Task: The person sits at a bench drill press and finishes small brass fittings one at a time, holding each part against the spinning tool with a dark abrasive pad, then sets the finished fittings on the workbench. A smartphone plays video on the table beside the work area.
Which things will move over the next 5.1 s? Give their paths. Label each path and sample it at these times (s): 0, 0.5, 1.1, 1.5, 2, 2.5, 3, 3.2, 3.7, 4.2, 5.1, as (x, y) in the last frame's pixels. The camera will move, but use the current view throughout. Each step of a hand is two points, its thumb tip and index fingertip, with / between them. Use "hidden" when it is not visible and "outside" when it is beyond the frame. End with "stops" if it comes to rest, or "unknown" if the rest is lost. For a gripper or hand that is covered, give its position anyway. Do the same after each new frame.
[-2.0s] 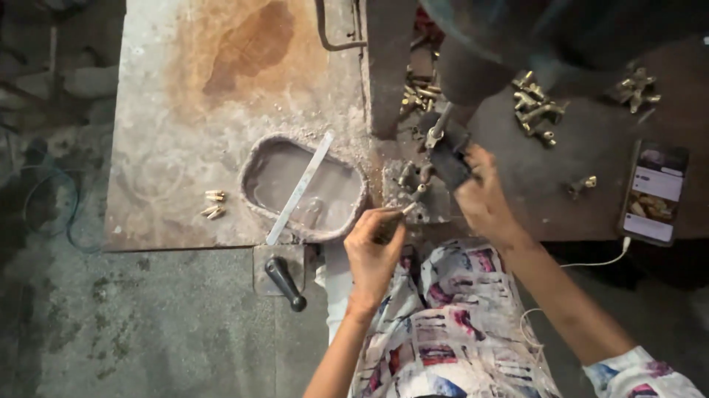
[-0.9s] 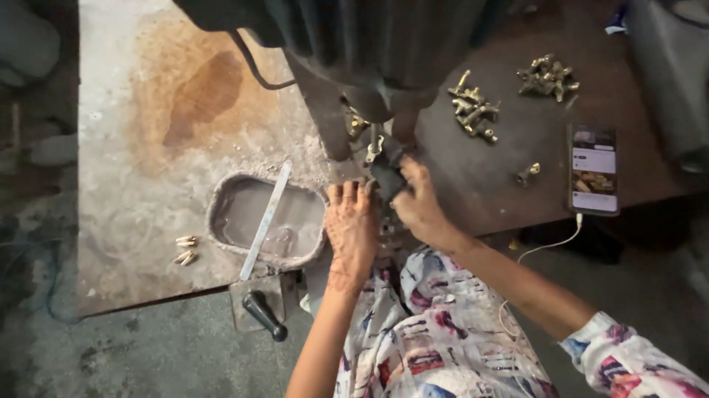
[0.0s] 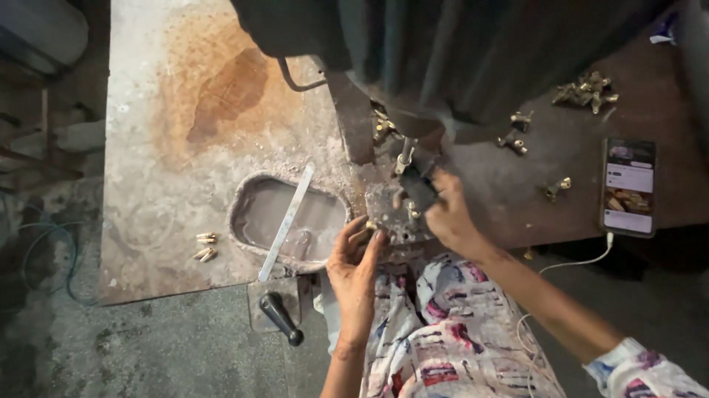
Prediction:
dark abrasive pad: (418, 184) (430, 177) (421, 176) (443, 214) (430, 177) (441, 194) (565, 118) (477, 157) (417, 185) (409, 185) (413, 143)
brass valve fitting: (413, 212) (413, 212) (413, 212) (413, 212) (413, 212) (413, 212) (413, 212) (413, 212) (398, 171) (385, 166) (387, 144)
small brass pin: (371, 226) (370, 213) (369, 189) hidden hidden hidden hidden hidden hidden hidden hidden
left hand: (381, 236)/(367, 215) (392, 200)/(384, 171) (379, 197)/(362, 173) (381, 209)/(380, 187) (384, 227)/(380, 204) (398, 225)/(388, 201) (392, 235)/(388, 213) (390, 234)/(388, 215) (404, 190)/(392, 168) (463, 225)/(473, 196) (426, 226)/(433, 199)
right hand: (415, 193)/(398, 173) (424, 187)/(415, 164) (409, 183)/(402, 162) (456, 224)/(435, 207) (453, 185)/(437, 177) (458, 204)/(450, 185) (527, 150)/(578, 104) (483, 190)/(487, 177) (415, 195)/(407, 174) (428, 191)/(429, 158) (427, 157)/(409, 134)

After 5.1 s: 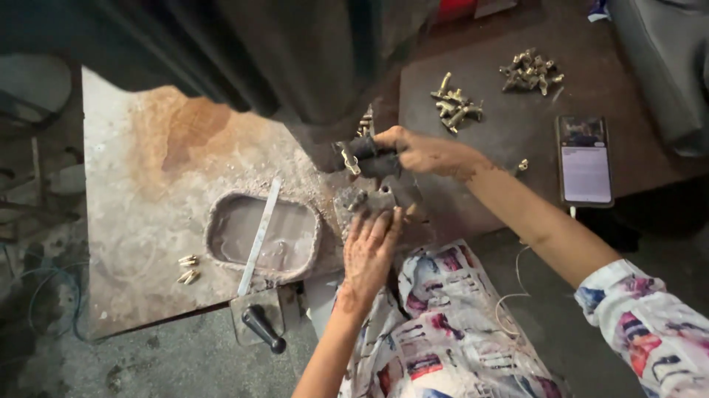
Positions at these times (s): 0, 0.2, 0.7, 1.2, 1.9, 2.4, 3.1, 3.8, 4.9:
dark abrasive pad: (376, 157) (384, 161) (378, 168) (389, 182) (391, 186) (376, 180) (381, 182) (376, 186) (470, 156)
brass valve fitting: (350, 161) (360, 164) (354, 167) (369, 168) (373, 170) (356, 165) (362, 169) (357, 172) hidden
brass valve fitting: hidden (370, 205) (372, 223) stops
small brass pin: (411, 209) (445, 211) hidden hidden (326, 241) (340, 235) (361, 228) (340, 245) hidden
left hand: (393, 235)/(396, 208) (384, 237)/(384, 207) (448, 251)/(459, 228) (297, 249)/(298, 238) (315, 253)/(318, 243) (368, 251)/(361, 242) (360, 238)/(355, 228) (344, 253)/(333, 236) (345, 233)/(341, 213)
right hand: (390, 168)/(372, 149) (387, 169)/(368, 159) (384, 184)/(363, 164) (390, 201)/(384, 176) (390, 202)/(378, 181) (376, 191)/(362, 169) (380, 191)/(368, 175) (379, 198)/(359, 181) (499, 168)/(468, 156)

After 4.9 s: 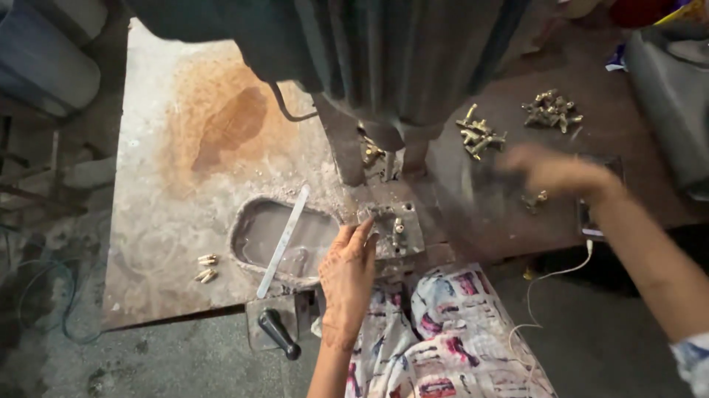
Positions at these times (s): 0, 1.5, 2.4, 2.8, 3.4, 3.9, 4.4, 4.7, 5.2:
dark abrasive pad: (493, 177) (394, 199) (408, 171) (399, 180) (408, 197) (404, 202) (405, 198) stops
brass valve fitting: (398, 229) (378, 188) (391, 169) (382, 179) (384, 183) (373, 190) (380, 185) (383, 183) (385, 181)
brass valve fitting: hidden hidden (410, 222) (395, 229) stops
small brass pin: hidden hidden (441, 210) (409, 221) (363, 237) (328, 248) (384, 250) hidden hidden
left hand: (372, 237)/(370, 218) (479, 151)/(478, 138) (408, 250)/(422, 222) (442, 218)/(440, 209) (311, 259)/(319, 245) (323, 250)/(322, 241) (381, 265)/(375, 256) (389, 256)/(384, 240) (373, 241)/(362, 214)
right hand: (521, 190)/(491, 176) (411, 215)/(406, 188) (409, 187)/(386, 169) (401, 195)/(382, 181) (412, 212)/(395, 185) (403, 216)/(388, 193) (408, 207)/(393, 181) (407, 208)/(389, 183) (408, 207)/(391, 188)

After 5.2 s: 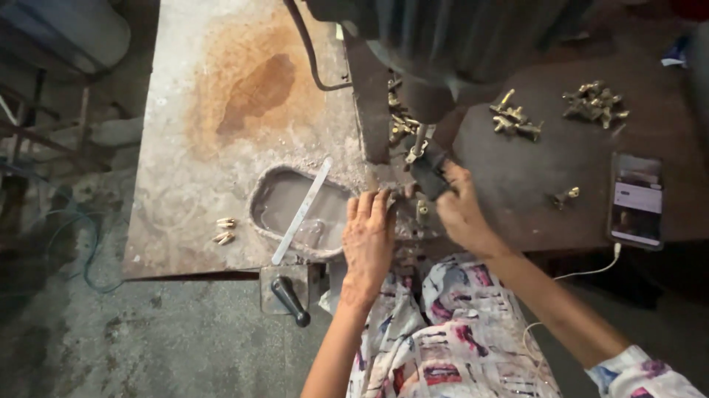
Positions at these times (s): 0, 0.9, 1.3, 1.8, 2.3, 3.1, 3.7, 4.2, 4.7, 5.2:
dark abrasive pad: (430, 170) (426, 173) (436, 170) (431, 166) (479, 240) (426, 192) (420, 173) (418, 176) (432, 156) (425, 153)
brass valve fitting: (422, 210) (422, 210) (422, 210) (422, 210) (422, 210) (407, 181) (400, 157) (400, 162) (407, 155) (404, 147)
brass valve fitting: hidden hidden hidden hidden hidden hidden hidden (525, 153) (476, 177) (420, 205)
small brass pin: hidden (381, 219) (367, 166) (385, 140) hidden hidden hidden hidden hidden hidden
left hand: (393, 216)/(386, 187) (390, 231)/(380, 212) (386, 181)/(366, 148) (385, 163)/(367, 134) (390, 210)/(395, 181) (412, 203)/(403, 178) (475, 223)/(486, 194) (523, 181)/(526, 158) (439, 233)/(459, 205) (465, 216)/(470, 197)
right hand: (433, 185)/(418, 164) (430, 188)/(411, 162) (435, 176)/(420, 159) (418, 169)/(407, 147) (513, 266)/(486, 251) (437, 207)/(423, 184) (440, 194)/(433, 162) (435, 198)/(427, 170) (435, 167)/(417, 153) (425, 162)/(415, 146)

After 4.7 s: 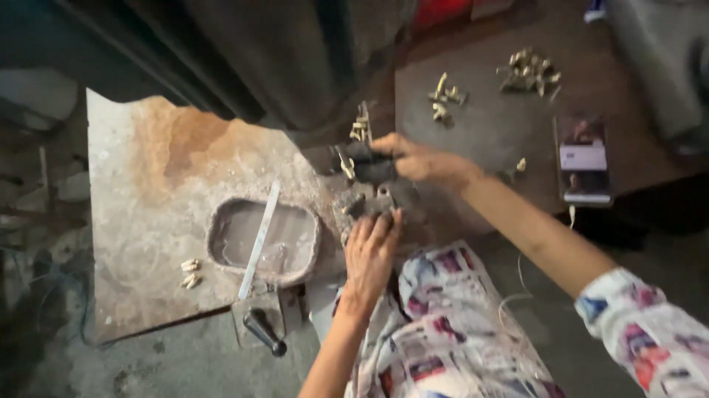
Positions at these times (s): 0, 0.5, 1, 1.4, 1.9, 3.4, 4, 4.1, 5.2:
dark abrasive pad: (371, 163) (363, 161) (371, 182) (360, 187) (363, 190) (368, 182) (361, 184) (368, 182) (396, 190)
brass valve fitting: (347, 167) (342, 161) (347, 165) (321, 179) (322, 183) (336, 169) (327, 170) (334, 168) hidden
brass valve fitting: (420, 173) (367, 213) stops
small brass pin: hidden hidden hidden hidden (298, 248) (336, 206) (326, 237) hidden hidden
left hand: (389, 238)/(400, 207) (420, 212)/(421, 192) (292, 259)/(293, 243) (293, 254)/(294, 244) (292, 247)/(293, 239) (339, 222)/(331, 205) (335, 247)/(323, 228) (316, 229)/(300, 208) (336, 233)/(331, 215)
right hand: (376, 172)/(357, 162) (364, 171)/(353, 156) (382, 200)/(379, 173) (363, 199)/(348, 184) (358, 195)/(348, 185) (365, 187)/(347, 174) (359, 190)/(342, 181) (363, 189)/(349, 177) (412, 190)/(395, 180)

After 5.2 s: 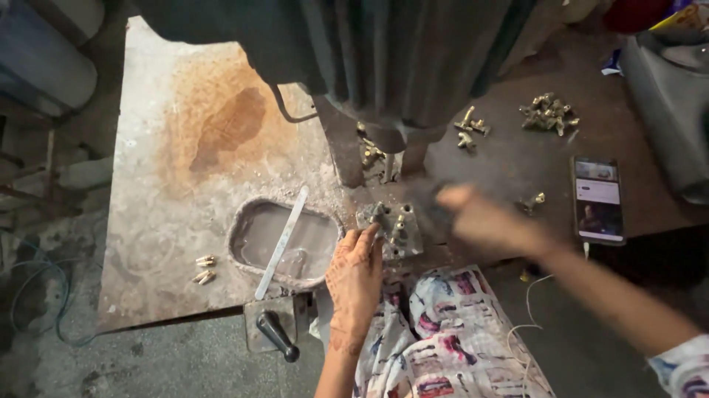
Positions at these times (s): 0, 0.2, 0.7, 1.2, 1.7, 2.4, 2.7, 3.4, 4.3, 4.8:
dark abrasive pad: (435, 210) (400, 219) (415, 195) (398, 200) (404, 182) (411, 176) (409, 174) (402, 177) (392, 187) (401, 190)
brass valve fitting: (399, 229) (400, 211) (402, 175) (391, 179) (381, 183) (390, 173) (388, 172) (381, 171) (383, 166) (391, 171)
brass valve fitting: hidden hidden hidden hidden (451, 257) (439, 235) (426, 232) (400, 226) hidden hidden
left hand: (378, 243)/(375, 225) (378, 244)/(373, 225) (395, 190)/(374, 171) (459, 161)/(473, 136) (458, 264)/(450, 260) (433, 249)/(441, 222) (416, 243)/(424, 220) (462, 245)/(466, 221) (407, 235)/(404, 221) (406, 230)/(400, 208)
right hand: (452, 212)/(436, 201) (425, 234)/(409, 226) (414, 203)/(409, 190) (412, 214)/(409, 181) (422, 192)/(408, 171) (407, 187)/(390, 182) (405, 188)/(389, 178) (423, 190)/(406, 161) (405, 205)/(405, 176) (410, 208)/(400, 182)

